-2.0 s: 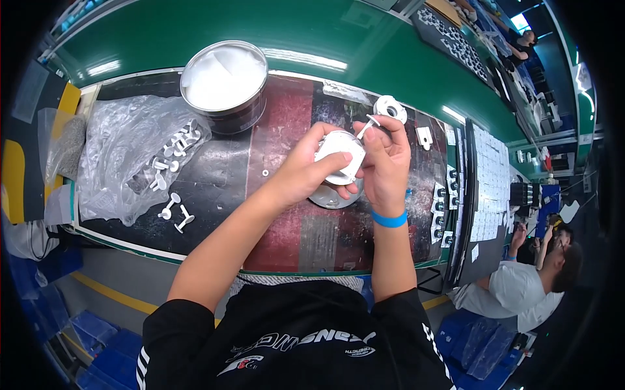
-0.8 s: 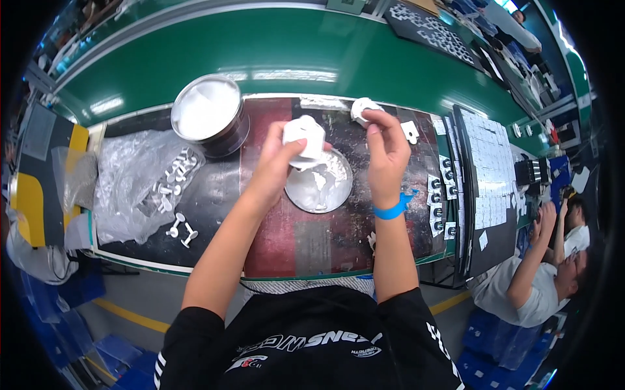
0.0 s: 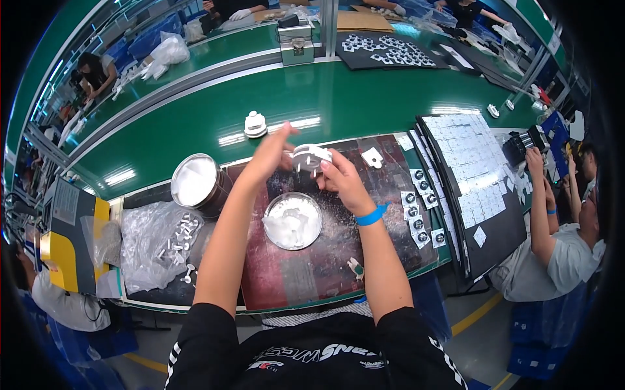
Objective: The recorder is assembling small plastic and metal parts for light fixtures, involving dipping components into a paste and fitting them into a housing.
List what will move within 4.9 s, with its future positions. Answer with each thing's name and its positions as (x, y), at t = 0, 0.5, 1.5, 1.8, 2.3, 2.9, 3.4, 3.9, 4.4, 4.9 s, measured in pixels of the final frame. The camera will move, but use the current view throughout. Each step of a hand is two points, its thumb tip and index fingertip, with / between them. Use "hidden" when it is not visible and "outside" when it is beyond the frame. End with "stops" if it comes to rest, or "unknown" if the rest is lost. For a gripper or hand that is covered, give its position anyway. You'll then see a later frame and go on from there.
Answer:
white round plastic housing: (311, 159) (265, 190) (263, 194) (260, 193) (261, 195) (270, 199) (268, 199) (274, 200) (256, 181) (249, 184)
white plastic pin with round head: (189, 274) (189, 274) (189, 274) (189, 274) (189, 274) (189, 274) (189, 274) (189, 274) (193, 288) (176, 292)
square metal plate with black ring: (409, 199) (409, 199) (344, 190) (276, 208) (279, 189) (269, 202) (267, 202) (269, 199) (250, 184) (241, 188)
left hand: (286, 126)/(295, 138) (248, 182)/(280, 171) (265, 197)/(268, 175) (279, 204)/(261, 176) (264, 197)/(260, 176) (257, 191)/(272, 178) (254, 193)/(269, 179) (256, 190)/(272, 179) (258, 179)/(254, 170) (251, 180)/(249, 172)
right hand: (322, 164)/(315, 158) (342, 158)/(350, 146) (353, 200)/(356, 177) (285, 218)/(274, 190) (284, 207)/(292, 180) (281, 214)/(273, 199) (276, 217)/(270, 201) (282, 214)/(275, 198) (205, 280)/(198, 279) (191, 289)/(183, 284)

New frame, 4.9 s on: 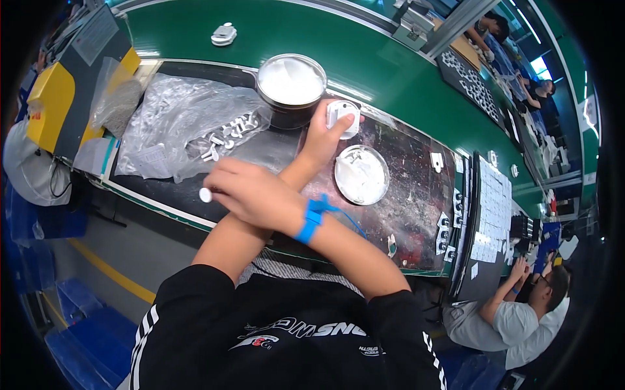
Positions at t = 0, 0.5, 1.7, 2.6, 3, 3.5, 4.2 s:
white round plastic housing: (343, 118) (345, 120) (342, 118) (356, 149) (363, 163) stops
white plastic pin with round head: (206, 195) (388, 199) (378, 202) (401, 167) (399, 141) (394, 144) (392, 150)
square metal plate with black ring: (341, 118) (345, 121) (345, 119) (364, 145) (366, 157) stops
left hand: (352, 116)/(348, 108) (355, 117)/(350, 107) (356, 116)/(349, 106) (372, 139)/(368, 132) (380, 154)/(372, 145) stops
right hand: (225, 197)/(217, 187) (390, 208)/(393, 203) (382, 206)/(384, 202) (401, 175)/(405, 162) (399, 148)/(404, 140) (395, 149)/(401, 142) (398, 160)/(398, 148)

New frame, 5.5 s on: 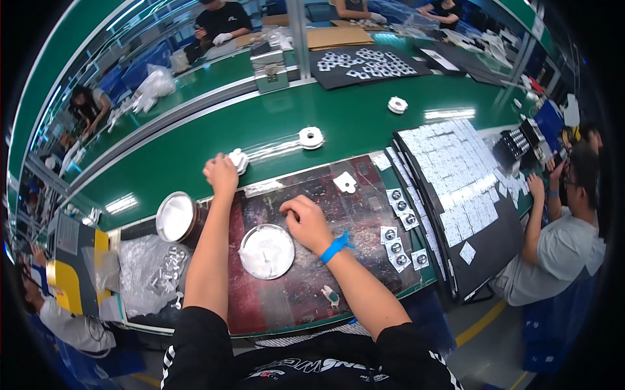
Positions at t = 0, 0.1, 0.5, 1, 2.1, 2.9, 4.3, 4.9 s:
white round plastic housing: (236, 163) (213, 174) (100, 238) stops
white round plastic housing: (236, 163) (210, 175) (100, 238) stops
white round plastic housing: (311, 137) (311, 137) (293, 138) (232, 194) (191, 231) (196, 236) (211, 244) (211, 243)
white round plastic housing: (397, 105) (397, 105) (397, 105) (397, 105) (322, 132) (294, 181) stops
white plastic pin with round head: hidden hidden hidden hidden hidden (185, 308) (323, 271) (323, 271)
square metal plate with black ring: (395, 248) (395, 248) (395, 248) (395, 248) hidden hidden (395, 244) (259, 246)
left hand: (223, 159)/(217, 152) (239, 151)/(233, 136) (298, 155)/(287, 128) (223, 188)/(230, 181) (214, 219)/(224, 210) (217, 208)/(226, 195) (227, 222)/(229, 203) (261, 243)/(237, 209)
right hand: (286, 211)/(280, 209) (289, 209)/(283, 207) (289, 211)/(285, 208) (316, 176)/(314, 171) (333, 144)/(332, 132) (196, 304)/(188, 304) (389, 248)/(406, 225) (270, 260)/(262, 231)

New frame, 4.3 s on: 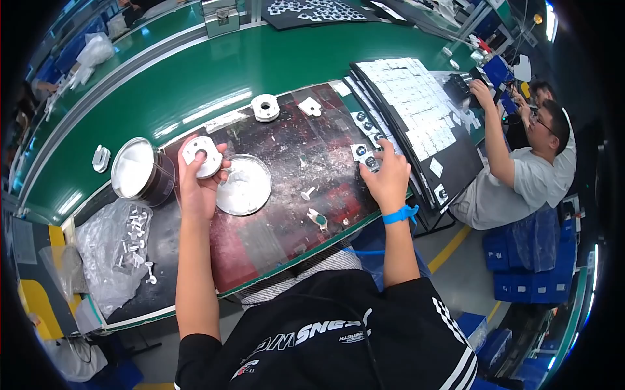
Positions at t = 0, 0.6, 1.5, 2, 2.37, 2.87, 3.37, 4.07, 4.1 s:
white round plastic housing: (202, 157) (215, 160) (226, 163) (231, 165) (232, 167) (213, 157) (200, 151) stops
white plastic pin with round head: (308, 193) (308, 193) (308, 193) (308, 193) (308, 193) (308, 193) (277, 186) (255, 197) (255, 198)
square metal plate with black ring: (371, 163) (243, 167) (225, 164) (227, 165) (230, 168) (212, 158) (198, 152) stops
left hand: (200, 154)/(197, 136) (244, 168)/(211, 137) (207, 156)/(224, 138) (215, 155)/(233, 140) (212, 156)/(231, 143) (213, 152)/(215, 142) (195, 149)/(202, 137) stops
right hand: (365, 167)/(380, 143) (257, 184)/(249, 146) (244, 174)/(232, 155) (246, 176)/(233, 161) (250, 178)/(235, 165) (323, 177)/(316, 168) (290, 189)/(289, 184) (263, 199)/(261, 195) (263, 199)/(260, 195)

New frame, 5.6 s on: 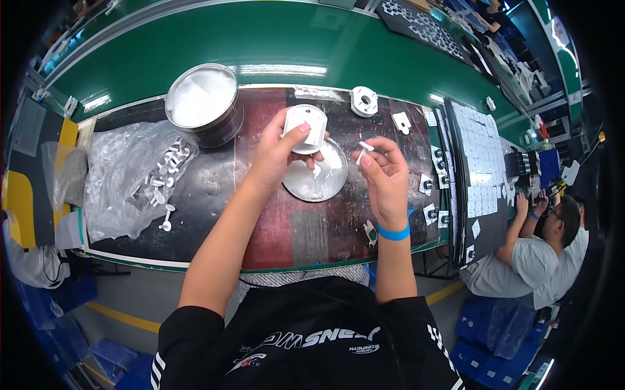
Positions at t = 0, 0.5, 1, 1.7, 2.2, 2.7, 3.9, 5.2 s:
white round plastic housing: (305, 129) (324, 147) (325, 146) (328, 148) (321, 146) (278, 97) (232, 57) (232, 57)
white round plastic housing: (364, 101) (364, 101) (364, 101) (364, 101) (364, 101) (364, 101) (359, 94) (341, 130)
white plastic pin with round head: (363, 151) (345, 117) (344, 118) (347, 127) (330, 129) (297, 76) hidden hidden
square metal plate with black ring: (305, 130) (318, 148) (317, 148) (321, 150) (318, 147) hidden hidden hidden
left hand: (308, 124)/(311, 116) (332, 147)/(328, 134) (332, 147)/(328, 134) (334, 146)/(330, 139) (329, 144)/(328, 137) (296, 93)/(283, 84) (360, 111)/(351, 80) (331, 143)/(327, 110)
right hand: (361, 159)/(364, 141) (348, 125)/(353, 113) (346, 124)/(352, 113) (352, 136)/(351, 121) (360, 136)/(353, 118) (374, 118)/(376, 107) (390, 114)/(391, 106) (345, 136)/(350, 112)

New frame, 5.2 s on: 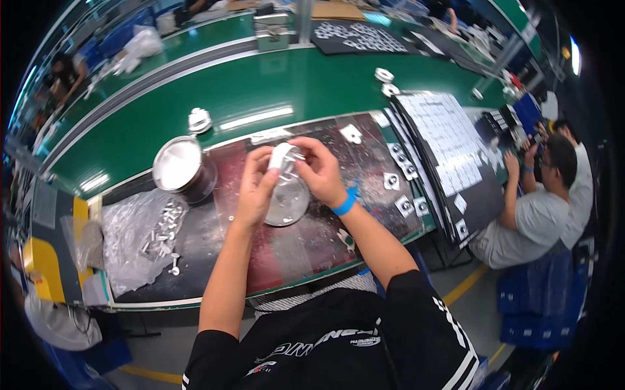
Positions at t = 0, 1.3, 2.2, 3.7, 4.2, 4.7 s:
white round plastic housing: (285, 161) (276, 176) (278, 180) (285, 179) stops
square metal plate with black ring: (392, 180) (361, 198) (304, 183) (288, 179) stops
left hand: (277, 173)/(270, 149) (290, 175)/(281, 154) (292, 183)/(282, 164) (271, 165)/(290, 162) (273, 165)/(291, 164) (276, 168)/(288, 159)
right hand: (295, 164)/(292, 144) (366, 204)/(374, 189) (300, 200)/(309, 167) (299, 190)/(288, 177) (300, 192)/(291, 178) (295, 185)/(286, 174)

